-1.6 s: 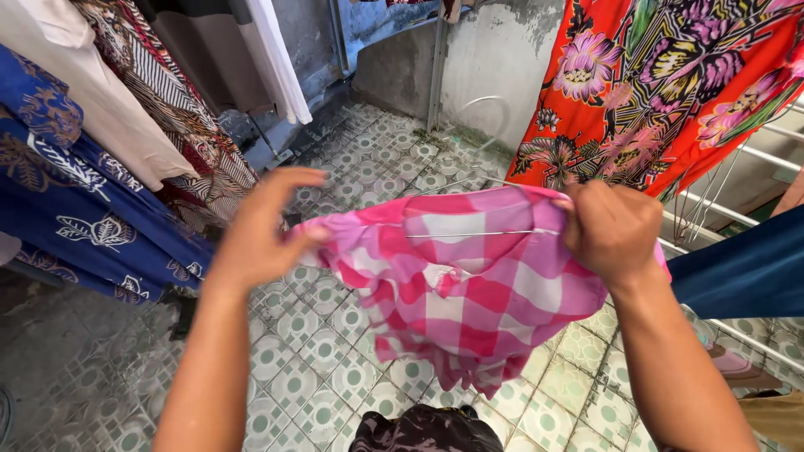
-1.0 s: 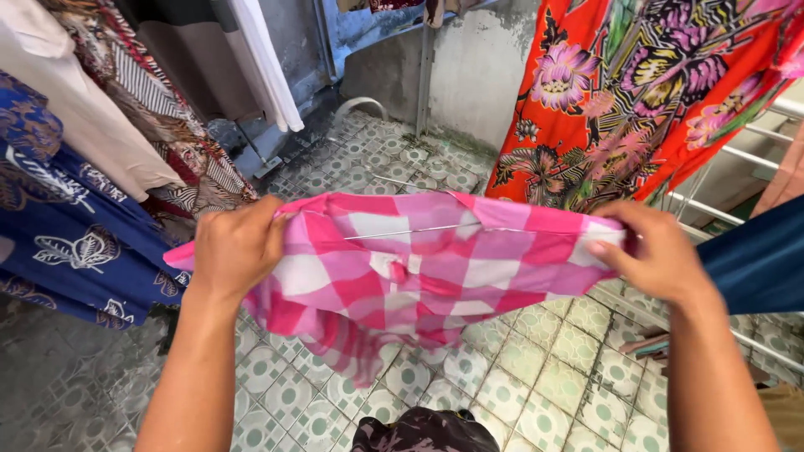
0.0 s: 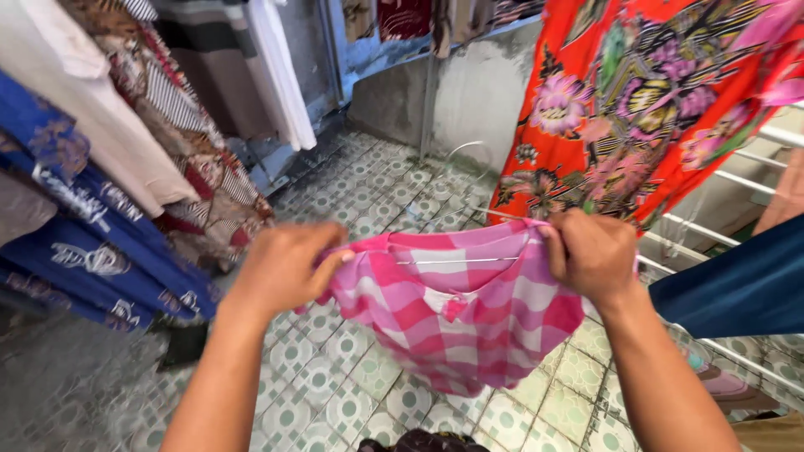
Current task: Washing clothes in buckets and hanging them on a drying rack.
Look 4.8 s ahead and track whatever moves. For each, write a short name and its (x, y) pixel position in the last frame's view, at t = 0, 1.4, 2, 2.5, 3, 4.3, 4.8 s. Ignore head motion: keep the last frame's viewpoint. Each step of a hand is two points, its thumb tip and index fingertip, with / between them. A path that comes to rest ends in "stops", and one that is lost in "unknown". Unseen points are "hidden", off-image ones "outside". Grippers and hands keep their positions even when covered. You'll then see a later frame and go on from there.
pink and white checked blouse: (459, 308) hidden (641, 319) stops
left hand: (351, 252)/(331, 234) (361, 287)/(355, 273) (469, 444)/(488, 401) outside outside outside outside/(555, 438)

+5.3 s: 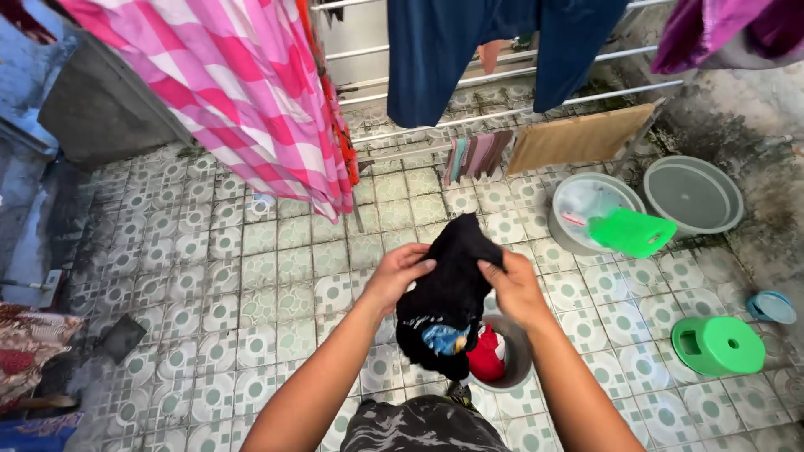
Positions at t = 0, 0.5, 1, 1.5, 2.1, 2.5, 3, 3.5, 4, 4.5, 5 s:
black graphic T-shirt: (446, 299) (443, 220) (488, 169) (426, 288) (372, 240) (396, 250) (375, 254) (332, 209) (283, 221) (274, 229) (282, 179)
thin wire hanger: hidden hidden hidden hidden hidden hidden hidden hidden (310, 13) (323, 43) (339, 78)
left hand: (420, 253)/(416, 238) (344, 185)/(311, 146) (449, 280)/(440, 242) (462, 207)/(439, 218) (331, 235)/(338, 242) (389, 242)/(342, 186) (329, 222)/(338, 211) (292, 205)/(294, 214) (238, 199)/(251, 200) (225, 211)/(236, 212) (245, 161)/(241, 139)
right hand: (481, 265)/(475, 247) (532, 193)/(526, 189) (660, 77)/(663, 38) (484, 235)/(500, 249) (443, 227)/(439, 214) (381, 184)/(370, 164) (412, 204)/(407, 183) (370, 55)/(367, 52) (317, 43)/(326, 47) (381, 23)/(383, 26) unknown

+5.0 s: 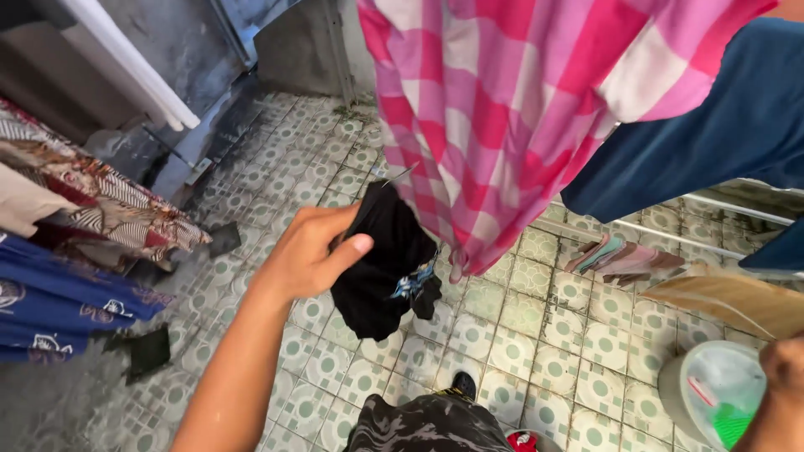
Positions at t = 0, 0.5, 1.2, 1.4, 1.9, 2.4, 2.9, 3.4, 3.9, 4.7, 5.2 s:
black graphic T-shirt: (387, 266) (386, 328) (351, 335) (347, 320) (342, 308) (351, 327) (338, 327) (316, 319) (314, 336) (348, 298) (362, 318)
thin wire hanger: (494, 174) (489, 237) (368, 254) (352, 255) (327, 251) (326, 246) (313, 272) (291, 274) (279, 275) (308, 252) (327, 275)
left hand: (363, 241)/(371, 212) (390, 319)/(411, 216) (289, 278)/(286, 269) (253, 257)/(254, 247) (254, 252)/(246, 249) (259, 244)/(243, 247) (279, 245)/(260, 254) (258, 241)/(222, 261) (277, 250)/(242, 266) (228, 289)/(212, 293) (268, 301)/(258, 302)

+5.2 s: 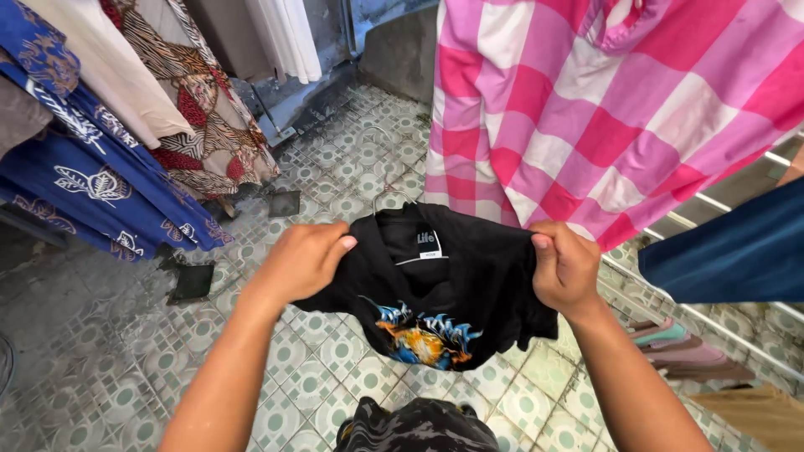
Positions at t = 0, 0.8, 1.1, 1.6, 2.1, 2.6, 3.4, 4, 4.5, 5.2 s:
black graphic T-shirt: (427, 289) (420, 279) (455, 270) (434, 264) (429, 280) (553, 188) (574, 98) (582, 119) (543, 155) (543, 155)
thin wire hanger: (408, 239) (444, 228) (479, 205) (424, 192) (464, 199) (638, 10) outside outside hidden hidden
left hand: (348, 243)/(337, 241) (382, 235)/(349, 233) (353, 265)/(309, 245) (340, 204)/(328, 212) (367, 194)/(344, 204) (357, 197)/(345, 194) (392, 223)/(388, 219) (391, 158)/(370, 119) (444, 351)/(446, 350) outside
right hand: (541, 230)/(537, 235) (506, 235)/(532, 246) (563, 198)/(586, 216) (536, 224)/(567, 202) (550, 246)/(551, 229) outside outside (756, 179)/(797, 173) outside/(541, 449) outside

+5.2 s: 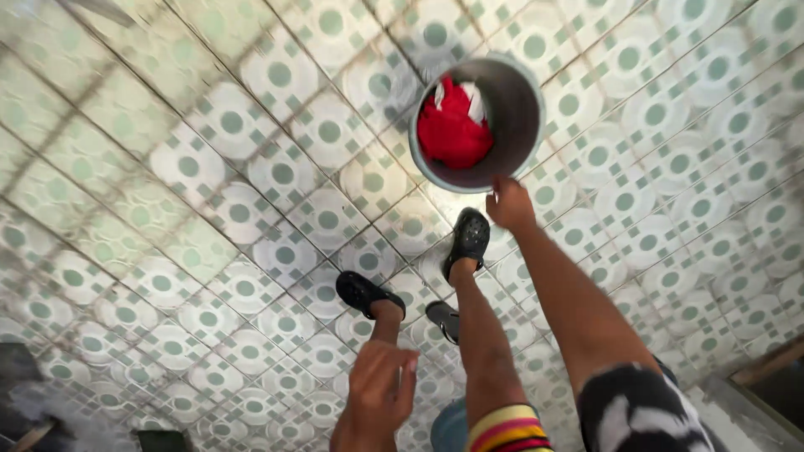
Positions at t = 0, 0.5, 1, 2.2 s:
red and white garment: (452, 127) (443, 147) (370, 449) hidden
left hand: (409, 361)/(410, 360) (412, 356)/(412, 353) (321, 340)/(352, 324) unknown
right hand: (488, 196)/(491, 184) (459, 174)/(458, 166) outside/(407, 446) unknown

